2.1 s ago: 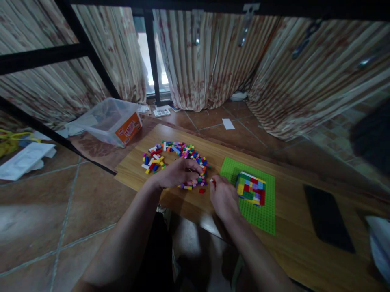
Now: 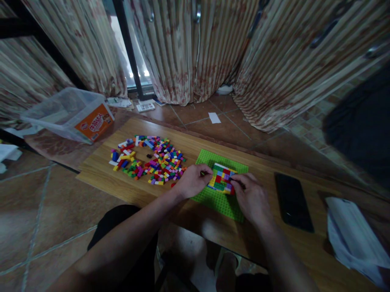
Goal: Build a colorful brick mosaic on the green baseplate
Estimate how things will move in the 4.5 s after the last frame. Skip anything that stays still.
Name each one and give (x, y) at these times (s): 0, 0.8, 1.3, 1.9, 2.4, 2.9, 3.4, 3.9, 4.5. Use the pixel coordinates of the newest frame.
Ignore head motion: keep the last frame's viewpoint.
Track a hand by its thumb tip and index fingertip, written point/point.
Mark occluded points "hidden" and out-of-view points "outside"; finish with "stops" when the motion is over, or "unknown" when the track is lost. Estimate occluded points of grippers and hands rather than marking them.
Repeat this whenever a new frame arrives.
small black brick: (149, 156) (149, 156) (149, 156) (149, 156) (149, 156) (166, 160) (186, 165) (209, 170) (223, 176)
left hand: (211, 176)/(214, 178) (210, 178)/(214, 180) (210, 178)/(214, 180) (211, 179)/(214, 180) (210, 179)/(214, 180) (160, 153)/(164, 153) (152, 155)/(154, 154) (210, 175)/(212, 171) (227, 183)/(224, 186)
right hand: (234, 180)/(229, 180) (235, 180)/(230, 182) (234, 179)/(230, 181) (233, 178)/(234, 178) (233, 176)/(234, 179) (234, 178)/(235, 181) (239, 174)/(238, 179) (234, 176)/(229, 175) (226, 185)/(219, 182)

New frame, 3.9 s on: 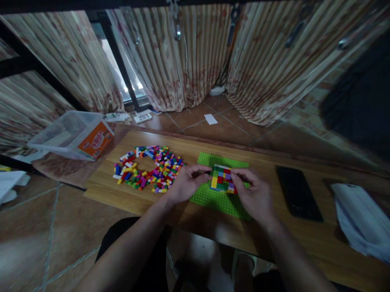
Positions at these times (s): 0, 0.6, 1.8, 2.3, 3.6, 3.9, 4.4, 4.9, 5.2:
small black brick: (209, 173) (224, 177) (233, 181) (233, 182) hidden hidden (234, 180) stops
left hand: (211, 177)/(212, 174) (228, 184)/(226, 186) (215, 179)/(217, 182) (215, 180)/(217, 182) (211, 185)/(214, 180) (173, 170)/(177, 169) (149, 179)/(157, 174) (153, 175)/(157, 173) (167, 169)/(168, 170)
right hand: (234, 175)/(230, 175) (227, 185)/(220, 183) (235, 181)/(234, 180) (234, 181)/(234, 180) (235, 176)/(238, 174) (236, 176)/(241, 173) (237, 176)/(238, 174) (238, 175)/(237, 175) (246, 170)/(245, 170)

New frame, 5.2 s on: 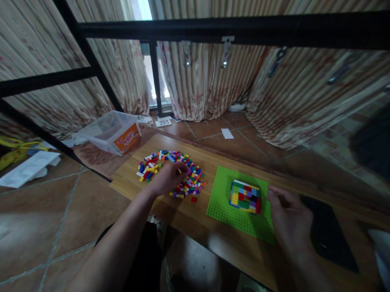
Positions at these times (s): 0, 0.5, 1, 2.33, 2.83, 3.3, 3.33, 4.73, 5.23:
small magenta brick: hidden (247, 196) (257, 205) (250, 195) stops
left hand: (189, 175)/(189, 176) (253, 201)/(249, 199) (256, 205)/(251, 203) (236, 193)/(238, 194) (236, 194)/(238, 194) (242, 201)/(247, 197) (242, 201)/(247, 197) (173, 172)/(174, 171) (174, 174)/(174, 172)
right hand: (270, 192)/(267, 191) (244, 208)/(246, 192) (257, 209)/(250, 207) (251, 196)/(249, 194) (253, 195)/(252, 191) (252, 195)/(251, 191) (252, 195)/(251, 191) (257, 194)/(257, 191) (261, 192)/(260, 189)

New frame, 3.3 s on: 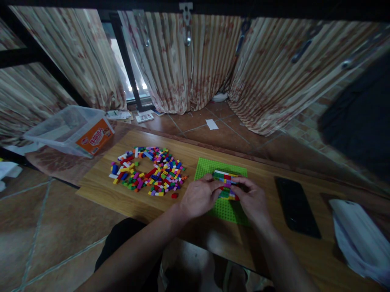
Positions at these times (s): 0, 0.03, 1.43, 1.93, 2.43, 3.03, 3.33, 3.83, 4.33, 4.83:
small blue brick: hidden hidden hidden hidden hidden hidden hidden hidden (215, 190) (239, 180)
left hand: (220, 191)/(226, 187) (220, 191)/(226, 187) (150, 170)/(152, 169) (151, 172)/(153, 171) (158, 164)/(161, 162) (151, 173)/(154, 171) (151, 179)/(158, 178) (159, 173)/(161, 173) (217, 189)/(215, 190) (216, 182)/(213, 188)
right hand: (231, 185)/(231, 180) (231, 184)/(231, 180) (235, 182)/(236, 179) (239, 180)/(238, 177) (245, 179)/(244, 177) (241, 180)/(239, 179) (241, 180)/(239, 179) (244, 178)/(242, 177) (219, 195)/(217, 184) (242, 184)/(239, 182)

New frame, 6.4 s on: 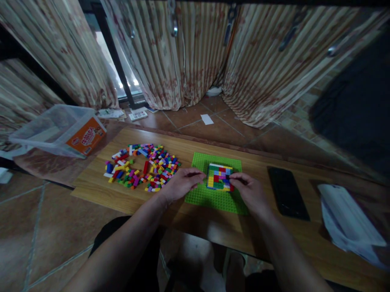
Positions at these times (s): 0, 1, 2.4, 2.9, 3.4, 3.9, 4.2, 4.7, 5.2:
small red brick: (171, 191) (171, 191) (204, 182) (213, 184) (224, 200) (227, 195) (229, 192) (232, 187) (225, 182)
left hand: (207, 177)/(205, 180) (164, 171)/(166, 170) (203, 183)/(206, 184) (215, 184)/(217, 186) (205, 180)/(209, 182) stops
right hand: (231, 178)/(230, 177) (235, 174)/(234, 173) (220, 185)/(216, 180) (217, 188)/(212, 185) (226, 204)/(220, 203) (224, 205)/(219, 201) (226, 201)/(224, 201) (232, 190)/(230, 186) (227, 184)/(226, 183)

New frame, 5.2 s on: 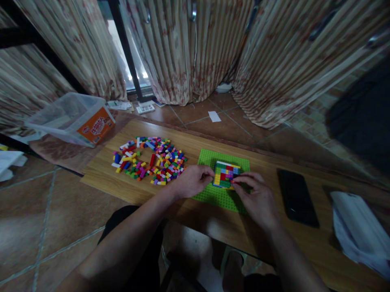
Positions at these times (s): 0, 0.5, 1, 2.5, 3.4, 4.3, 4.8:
small light blue brick: hidden hidden hidden hidden hidden (189, 151) (219, 173)
left hand: (210, 179)/(215, 182) (210, 179)/(214, 181) (209, 179)/(214, 182) (147, 158)/(149, 159) (156, 154)/(156, 152) (191, 154)/(190, 153) (227, 180)/(220, 177)
right hand: (234, 183)/(233, 182) (237, 182)/(234, 183) (235, 182)/(236, 181) (239, 180)/(239, 181) (238, 179)/(238, 180) (239, 176)/(238, 176) (223, 179)/(221, 179)

